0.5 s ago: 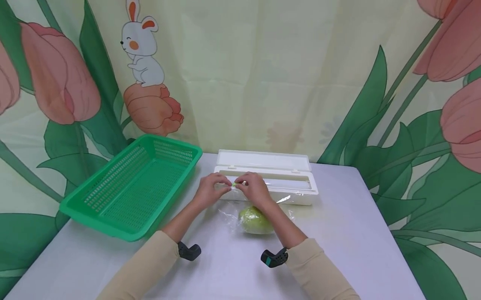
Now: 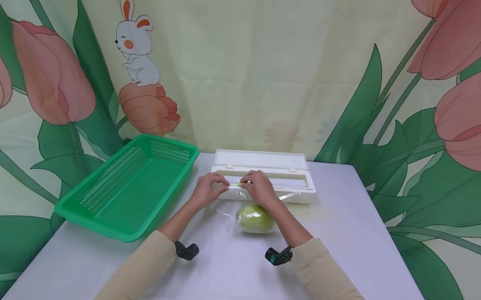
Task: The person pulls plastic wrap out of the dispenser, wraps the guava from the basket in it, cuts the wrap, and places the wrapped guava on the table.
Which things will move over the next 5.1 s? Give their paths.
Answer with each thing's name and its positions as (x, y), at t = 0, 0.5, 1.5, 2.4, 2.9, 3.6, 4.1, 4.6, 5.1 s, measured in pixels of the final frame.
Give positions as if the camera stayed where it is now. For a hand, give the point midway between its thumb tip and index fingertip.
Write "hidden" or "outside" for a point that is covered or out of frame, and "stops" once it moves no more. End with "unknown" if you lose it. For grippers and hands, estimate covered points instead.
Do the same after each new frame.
green guava: (255, 218) (255, 218) (255, 218) (255, 218) (255, 220) (256, 219) (256, 218) (260, 213) (260, 201)
clear plastic wrap sheet: (252, 209) (252, 209) (258, 208) (255, 215) (254, 217) (256, 218) (256, 218) (258, 212) (256, 200)
small green slide cutter: (238, 184) (312, 189) hidden (310, 189) stops
left hand: (230, 188) (231, 188) (229, 192) (249, 216) (250, 211) (254, 213) (255, 212) (249, 202) (254, 192)
right hand: (243, 186) (315, 190) (303, 194) (268, 216) (271, 215) (264, 214) (263, 210) (263, 211) (267, 202)

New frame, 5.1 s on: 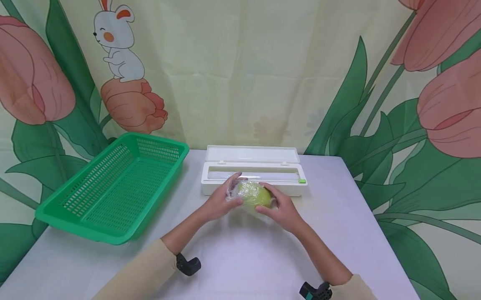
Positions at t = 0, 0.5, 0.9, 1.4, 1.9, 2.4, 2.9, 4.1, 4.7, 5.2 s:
green guava: (253, 196) (248, 195) (249, 194) (248, 192) (247, 194) (248, 191) (247, 190) (245, 188) (251, 195) (258, 200)
clear plastic wrap sheet: (250, 195) (246, 194) (248, 194) (247, 191) (247, 193) (249, 191) (249, 190) (243, 186) (250, 195) (258, 200)
left hand: (247, 187) (245, 179) (249, 176) (243, 178) (244, 175) (247, 177) (247, 183) (248, 172) (259, 183) (262, 184)
right hand: (260, 196) (249, 197) (248, 195) (249, 193) (252, 195) (257, 193) (264, 184) (252, 189) (252, 192) (253, 194)

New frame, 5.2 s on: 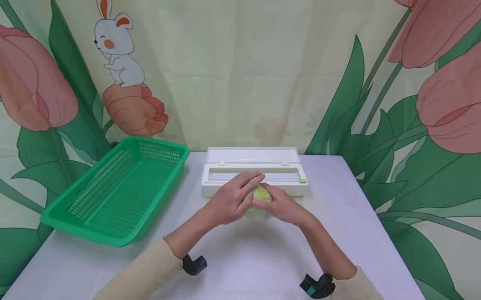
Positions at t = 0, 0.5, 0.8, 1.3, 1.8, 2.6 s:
green guava: (257, 200) (251, 195) (252, 196) (251, 198) stops
clear plastic wrap sheet: (257, 201) (251, 195) (252, 195) (251, 199) (248, 196) (247, 196)
left hand: (261, 184) (248, 179) (256, 182) (253, 185) (253, 189) (239, 196)
right hand: (252, 194) (251, 188) (251, 188) (253, 186) (261, 184) (265, 195)

